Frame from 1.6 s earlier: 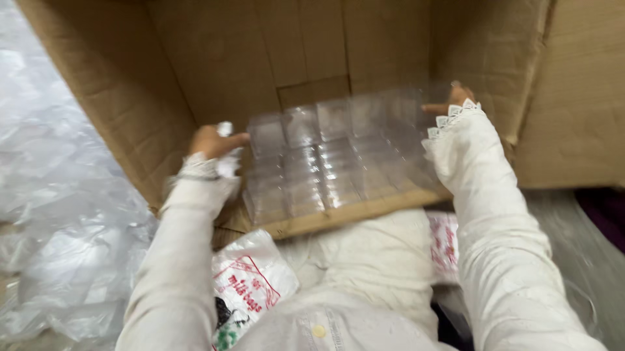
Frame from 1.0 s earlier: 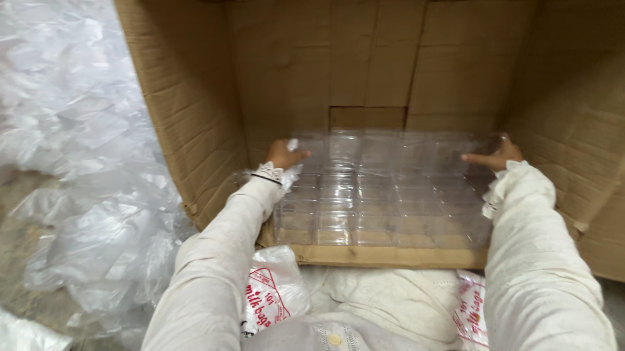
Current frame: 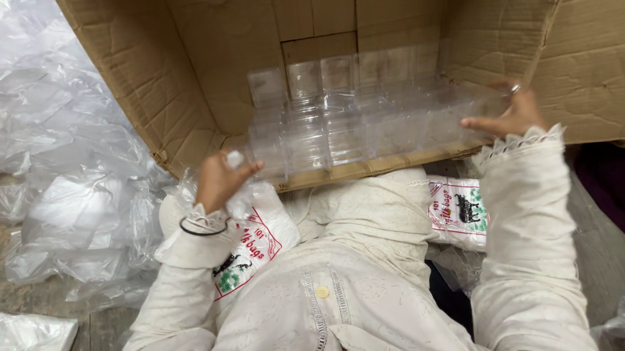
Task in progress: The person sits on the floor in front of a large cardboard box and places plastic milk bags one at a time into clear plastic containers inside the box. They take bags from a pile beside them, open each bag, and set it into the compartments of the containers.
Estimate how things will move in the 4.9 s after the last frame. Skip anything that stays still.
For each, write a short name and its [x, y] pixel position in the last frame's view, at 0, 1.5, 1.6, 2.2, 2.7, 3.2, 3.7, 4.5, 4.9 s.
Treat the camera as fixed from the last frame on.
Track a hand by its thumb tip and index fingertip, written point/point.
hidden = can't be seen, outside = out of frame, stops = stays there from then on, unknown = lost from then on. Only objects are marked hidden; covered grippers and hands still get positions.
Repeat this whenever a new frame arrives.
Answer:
clear plastic container: hidden hidden hidden [321, 103] [297, 200] [305, 195] [301, 203] [300, 205] [305, 203]
bunch of thin plastic bags: [239, 190] [300, 112] [311, 113] [290, 111] [275, 213] [282, 236] [282, 244] [291, 249] [292, 246]
left hand: [261, 164]/[239, 163] [377, 140]/[372, 131] [380, 125]/[381, 125] [351, 104]/[342, 87] [289, 172]/[294, 170] [291, 217]/[283, 165] [309, 240]/[295, 183] [303, 222]/[296, 182] [305, 220]/[301, 182]
right hand: [467, 127]/[497, 87] [452, 161]/[449, 164] [428, 190]/[440, 179] [402, 211]/[439, 175] [302, 232]/[310, 181] [300, 228]/[312, 179] [310, 239]/[319, 184] [307, 240]/[315, 193] [309, 241]/[323, 191]

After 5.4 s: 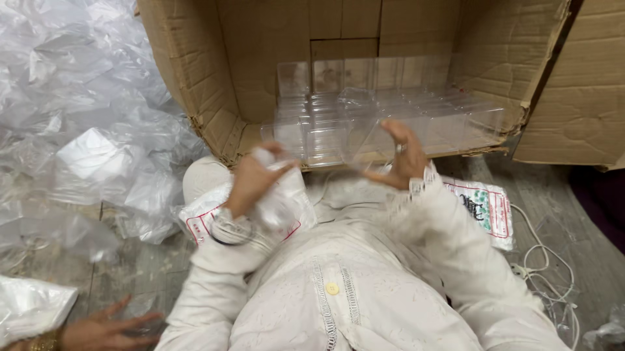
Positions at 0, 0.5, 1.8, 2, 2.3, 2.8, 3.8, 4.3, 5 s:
clear plastic container: hidden hidden [393, 109] [390, 97] [374, 137] [331, 173] [327, 184] [333, 193] [402, 138]
bunch of thin plastic bags: [276, 195] [279, 186] [336, 96] [333, 85] [331, 161] [296, 210] [298, 226] [290, 212] [281, 189]
left hand: [300, 165]/[284, 151] [283, 155]/[266, 145] [388, 116]/[391, 109] [402, 100]/[403, 77] [382, 128]/[370, 107] [334, 200]/[327, 132] [336, 219]/[320, 149] [333, 214]/[321, 159] [283, 157]/[266, 149]
right hand: [358, 172]/[382, 126] [366, 168]/[355, 130] [387, 224]/[418, 200] [406, 203]/[441, 176] [374, 179]/[415, 138] [335, 206]/[352, 153] [342, 222]/[345, 166] [338, 217]/[348, 178] [382, 141]/[415, 123]

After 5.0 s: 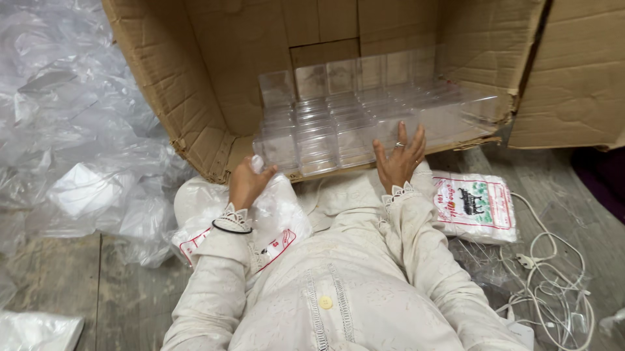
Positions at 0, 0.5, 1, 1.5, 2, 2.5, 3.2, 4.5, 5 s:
bunch of thin plastic bags: [276, 200] [261, 187] [250, 186] [246, 196] [246, 203] [254, 213] [269, 231] [249, 252] [136, 335]
thin clear plastic bag: hidden hidden hidden hidden [263, 210] [276, 231] [280, 231] [254, 242] [126, 287]
left hand: [275, 168]/[258, 162] [219, 154]/[230, 141] [223, 166]/[238, 174] [240, 178]/[232, 173] [251, 186]/[243, 184] [262, 191]/[250, 194] [253, 210]/[265, 207] [233, 216]/[242, 218] [118, 284]/[119, 291]
right hand: [373, 142]/[404, 121] [285, 219]/[289, 165] [264, 212]/[269, 171] [259, 187]/[269, 154] [276, 173]/[276, 172] [283, 178]/[283, 185] [301, 180]/[296, 184] [267, 187]/[262, 184] [252, 204]/[255, 203]

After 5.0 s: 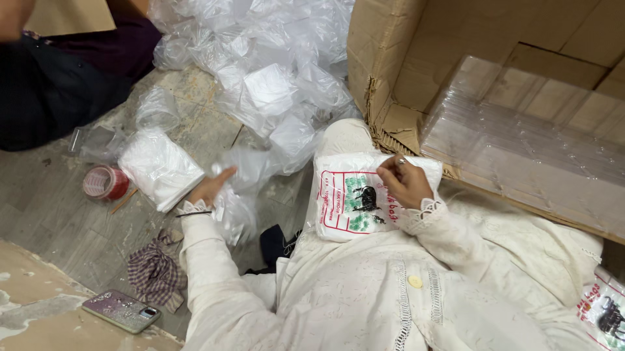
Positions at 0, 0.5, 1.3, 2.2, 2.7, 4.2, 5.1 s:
bunch of thin plastic bags: [229, 210] [307, 170] [408, 186] [415, 203] [409, 209] [257, 189] [394, 176]
thin clear plastic bag: [244, 171] [265, 175] stops
thin clear plastic bag: hidden hidden [418, 223] [414, 226] [418, 224] [273, 172] [288, 196]
left hand: [240, 165]/[233, 169] [318, 133]/[324, 126] [435, 169]/[427, 173] [439, 186]/[423, 193] [428, 180]/[431, 195] [270, 187]/[264, 196] [393, 132]/[410, 116]
right hand: [380, 171]/[381, 172] [390, 170]/[388, 163] [451, 176]/[444, 179] [466, 184]/[453, 192] [469, 186]/[459, 202] [458, 168]/[486, 147] [460, 149]/[472, 130]

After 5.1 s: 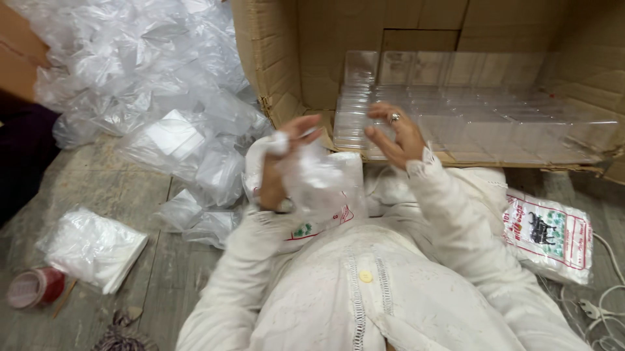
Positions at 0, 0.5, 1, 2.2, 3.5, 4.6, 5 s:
bunch of thin plastic bags: [312, 175] [337, 164] [341, 177] [356, 190] [313, 140] [350, 160] [356, 165]
thin clear plastic bag: hidden [352, 170] [351, 183] [372, 179] [219, 171] stops
left hand: [295, 138]/[307, 119] [350, 141]/[347, 138] [355, 147]/[348, 161] [373, 166]/[369, 171] [301, 152]/[297, 114] [367, 145]/[365, 149] [373, 147]/[369, 154]
right hand: [366, 132]/[370, 113] [371, 142]/[369, 133] [373, 151]/[370, 156] [412, 133]/[411, 138] [325, 156]/[323, 144] [385, 151]/[384, 153] [388, 145]/[385, 157]

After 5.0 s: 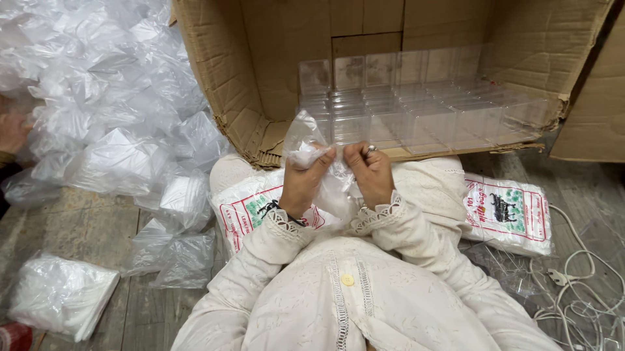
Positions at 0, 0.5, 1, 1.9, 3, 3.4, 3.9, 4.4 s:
bunch of thin plastic bags: [317, 171] [326, 201] [393, 174] [286, 214] [310, 164] [339, 166] [344, 175] [346, 197]
thin clear plastic bag: [327, 180] [350, 206] [408, 143] [310, 192] [179, 235] stops
thin clear plastic bag: hidden hidden hidden hidden hidden [355, 181] [353, 185] [367, 206]
left hand: [331, 152]/[329, 159] [322, 169]/[332, 174] [421, 143]/[419, 142] [257, 202]/[287, 208] [297, 139]/[304, 135] [352, 150]/[348, 150] [360, 154]/[352, 163] [351, 166]/[358, 172]
right hand: [347, 147]/[346, 160] [399, 160]/[397, 169] [453, 118]/[454, 120] [419, 128]/[436, 120] [414, 130]/[409, 117] [370, 148]/[370, 138] [373, 155]/[369, 161] [407, 167]/[406, 169]

